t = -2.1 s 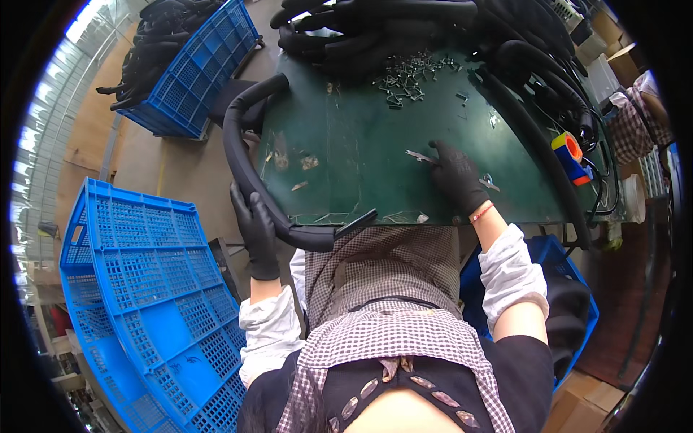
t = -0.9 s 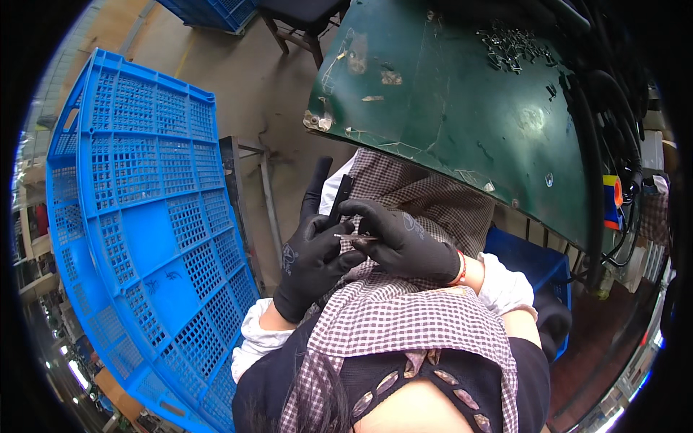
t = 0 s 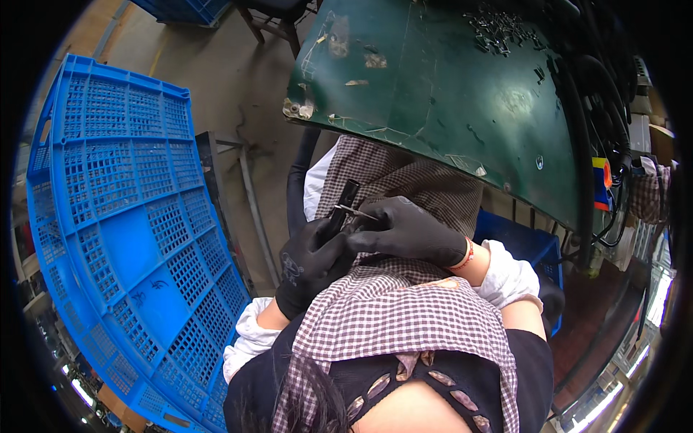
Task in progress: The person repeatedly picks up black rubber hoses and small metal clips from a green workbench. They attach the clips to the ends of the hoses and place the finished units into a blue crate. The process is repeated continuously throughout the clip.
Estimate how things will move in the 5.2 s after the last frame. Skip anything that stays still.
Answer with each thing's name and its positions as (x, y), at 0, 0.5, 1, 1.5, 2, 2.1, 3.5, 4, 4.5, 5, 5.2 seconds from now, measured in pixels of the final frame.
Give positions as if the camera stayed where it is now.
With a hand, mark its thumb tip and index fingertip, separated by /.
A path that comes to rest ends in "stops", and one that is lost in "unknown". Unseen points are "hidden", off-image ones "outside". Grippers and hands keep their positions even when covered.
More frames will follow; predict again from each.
curved black foam-covered hose: (297, 206) (300, 233) (302, 240) (299, 236) (299, 240) (300, 241) (288, 228) (284, 217) (220, 268) (287, 274) (311, 259)
long flat notched metal tool: (379, 220) (403, 202) (388, 206) (443, 182) (436, 182) (438, 179) (378, 224) (323, 240) (364, 155) (388, 145) (370, 174)
left hand: (349, 249)/(349, 229) (364, 266)/(351, 230) (360, 272)/(351, 244) (356, 266)/(347, 237) (357, 269)/(348, 239) (358, 268)/(351, 240) (327, 268)/(299, 221) (300, 268)/(287, 249) (109, 345)/(106, 325) (180, 218)/(192, 199) (269, 206)/(252, 181)
right hand: (350, 242)/(357, 234) (386, 234)/(379, 217) (377, 239)/(379, 240) (421, 206)/(415, 198) (410, 211)/(405, 205) (408, 214)/(403, 208) (344, 242)/(337, 225) (289, 291)/(262, 228) (333, 161)/(330, 120) (353, 171)/(344, 169) (329, 181)/(326, 171)

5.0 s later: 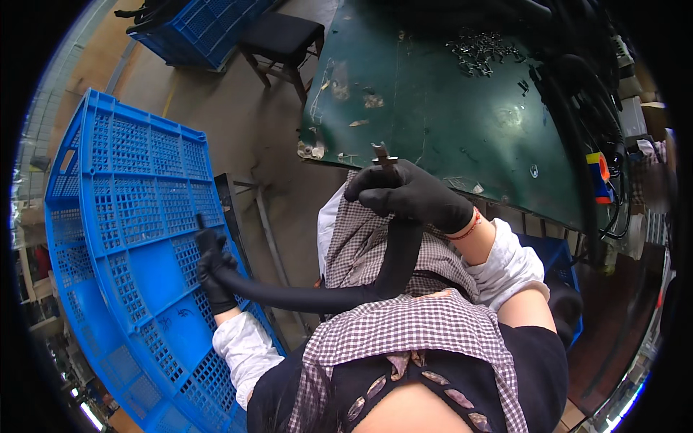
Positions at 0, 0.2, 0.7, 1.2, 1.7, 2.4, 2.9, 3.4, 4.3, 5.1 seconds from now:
curved black foam-covered hose: (309, 300) (331, 281) (321, 242) (334, 233) (335, 229) (312, 235) (305, 231) (307, 246) (309, 251) (312, 259)
long flat notched metal tool: (390, 175) (378, 203) (498, 78) (484, 91) (504, 103) (374, 250) (375, 238) (381, 225) (413, 210) (427, 216)
small bunch of metal clips: hidden (481, 64) (485, 64) (472, 99) stops
small metal spring clip: hidden hidden hidden hidden hidden hidden hidden (357, 236) (364, 254) hidden
left hand: (203, 253)/(214, 236) (288, 240)/(272, 218) (341, 253)/(320, 221) (355, 248)/(333, 217) (344, 237)/(339, 207) (351, 258)/(348, 241) (351, 258)/(347, 239) (366, 269)/(349, 237) (370, 273)/(355, 246) (374, 284)/(364, 259)
right hand: (362, 201)/(354, 200) (342, 212)/(339, 203) (480, 64)/(487, 60) (469, 86)/(469, 77) (487, 81)/(477, 75) (357, 260)/(344, 223) (352, 255)/(347, 248) (365, 252)/(366, 234) (394, 229)/(388, 220) (398, 253)/(402, 248)

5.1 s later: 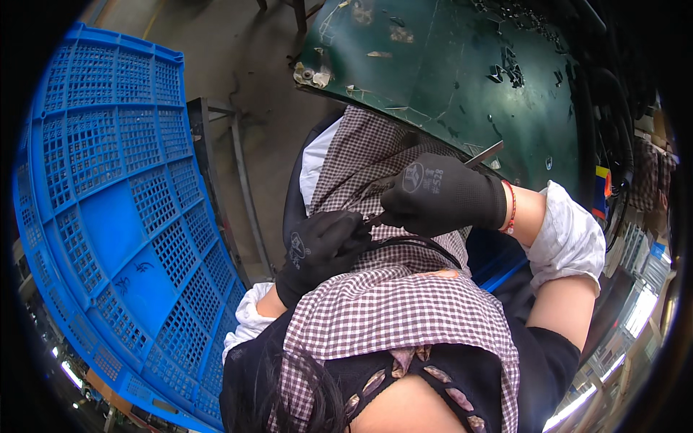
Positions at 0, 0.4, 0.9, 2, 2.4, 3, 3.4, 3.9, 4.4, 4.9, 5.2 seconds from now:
curved black foam-covered hose: (293, 211) (290, 199) (143, 40) (514, 282) (523, 315) (523, 315) (523, 315) (523, 315) (523, 315) (523, 315) hidden
curved black foam-covered hose: hidden hidden hidden hidden hidden (603, 22) hidden hidden (198, 93) (210, 152) (254, 169)
long flat notched metal tool: (439, 182) (463, 147) (451, 142) (509, 322) (575, 232) (534, 104) (536, 104) (535, 103) (495, 121) (451, 139) (472, 158)
left hand: (361, 247)/(356, 217) (331, 225)/(324, 203) (122, 245)/(83, 190) (498, 104)/(497, 92) (529, 56)/(529, 38) (570, 15)/outside unknown
right hand: (398, 218)/(403, 212) (407, 183)/(415, 172) (396, 149)/(390, 107) (506, 319)/(502, 329) (572, 229)/(574, 228) (525, 81)/(531, 76) (531, 82)/(535, 77) (528, 83)/(532, 80) (492, 109)/(483, 102) (439, 142)/(428, 128) (451, 154)/(428, 148)

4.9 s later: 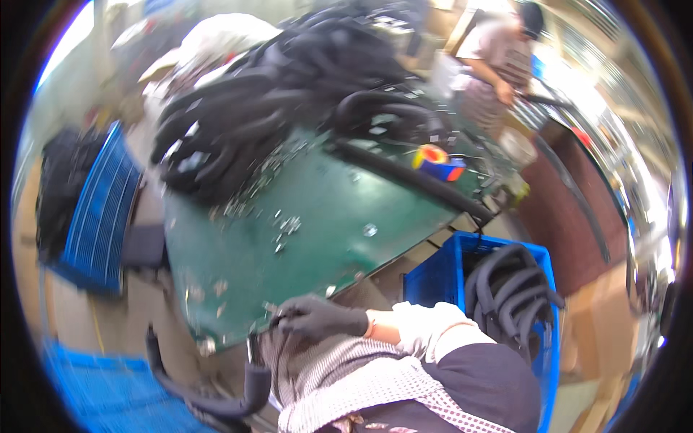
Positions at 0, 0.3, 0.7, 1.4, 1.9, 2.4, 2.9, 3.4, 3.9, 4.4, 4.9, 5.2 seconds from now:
curved black foam-covered hose: (200, 403) (233, 401) (242, 402) (230, 386) (227, 385) (233, 384) (237, 387) (239, 389) (245, 395) stops
long flat notched metal tool: (290, 314) (302, 315) (285, 318) (286, 342) (289, 355) (299, 358) (300, 358) (293, 335) (290, 351) (301, 336) (297, 325) (301, 324)
small metal spring clip: hidden hidden hidden hidden hidden hidden hidden (281, 351) (284, 362) (287, 373) (292, 373) hidden
left hand: (188, 381)/(184, 368) (202, 395)/(208, 383) (212, 395)/(224, 385) (293, 383)/(264, 359) (281, 374)/(270, 365) (289, 376)/(278, 364) (295, 382)/(281, 368) (298, 387)/(289, 374) (306, 394)/(301, 385) (298, 393)/(293, 383) (302, 393)/(297, 385) (306, 394)/(301, 384)
right hand: (284, 324)/(276, 321) (287, 327)/(284, 331) (271, 332)/(270, 334) (273, 354)/(270, 356) (281, 365)/(263, 354) (286, 372)/(286, 363) (284, 377)/(293, 375) (282, 358)/(287, 357) (293, 377)/(297, 372) (291, 350)/(292, 347) (298, 349)/(298, 346) (301, 356)/(300, 354)

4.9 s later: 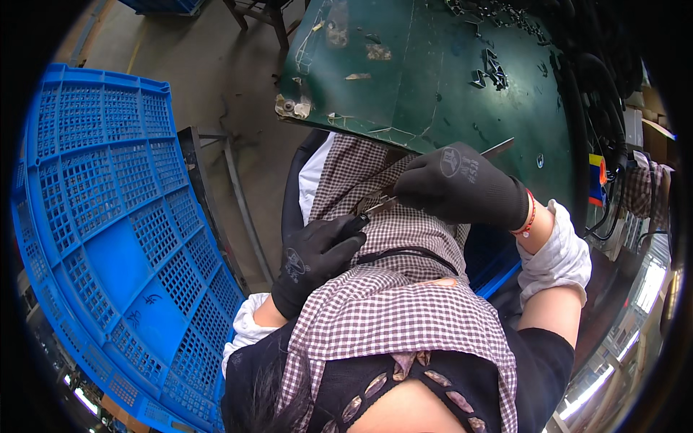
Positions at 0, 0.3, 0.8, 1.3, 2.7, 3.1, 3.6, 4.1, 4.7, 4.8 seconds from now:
curved black foam-covered hose: (291, 219) (294, 222) (230, 239) (244, 309) (313, 210) (308, 208) (292, 210) (287, 208) (289, 217) (289, 217)
long flat notched metal tool: (439, 175) (445, 180) (450, 152) (418, 204) (510, 81) (531, 93) (390, 233) (388, 225) (375, 191) (380, 185)
small metal spring clip: hidden hidden hidden hidden hidden (509, 70) (332, 219) (330, 222) (340, 241) (340, 241)
left hand: (353, 248)/(361, 237) (358, 252)/(368, 240) (203, 269)/(206, 259) (92, 301)/(101, 287) (327, 221)/(312, 171) (324, 218)/(333, 197) (343, 252)/(329, 225) (339, 240)/(332, 222) (347, 253)/(343, 232) (347, 255)/(342, 232)
right hand: (411, 201)/(415, 198) (407, 213)/(408, 210) (404, 187)/(400, 134) (382, 221)/(373, 199) (501, 75)/(505, 75) (511, 79)/(509, 76) (366, 243)/(345, 228) (358, 239)/(341, 203) (337, 201)/(339, 195) (341, 194)/(345, 191)

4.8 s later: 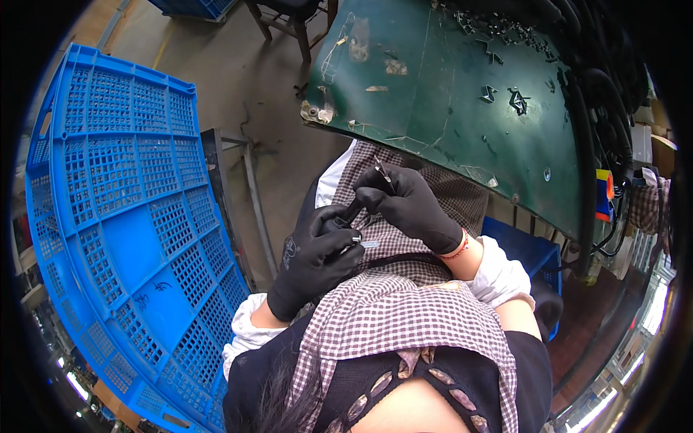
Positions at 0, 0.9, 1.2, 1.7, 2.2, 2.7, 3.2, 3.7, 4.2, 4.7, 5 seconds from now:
curved black foam-covered hose: (306, 214) (312, 215) (310, 217) (310, 222) (310, 226) (310, 226) (312, 226) (309, 210) (309, 224) (310, 227) (314, 228)
long flat notched metal tool: (393, 188) (425, 209) (424, 201) (414, 200) (402, 209) (447, 188) (454, 185) (423, 231) (484, 200) (477, 211) (438, 186)
small metal spring clip: (353, 240) (394, 203) (388, 204) (385, 207) (383, 217) (380, 226) hidden hidden hidden hidden hidden
left hand: (359, 254)/(356, 232) (375, 241)/(360, 208) (374, 240)/(361, 207) (375, 247)/(364, 220) (377, 255)/(364, 232) (377, 251)/(366, 225) (384, 257)/(374, 229) (365, 256)/(351, 191) (378, 242)/(360, 201) (389, 252)/(367, 203) (388, 257)/(374, 209)
right hand: (357, 195)/(361, 193) (387, 221)/(405, 213) (390, 220)/(404, 204) (387, 223)/(387, 217) (386, 234)/(385, 232) (417, 214)/(418, 207) (421, 216)/(426, 210) (396, 241)/(389, 211) (555, 181)/(504, 172) (511, 196)/(473, 195) (457, 152)/(429, 172)

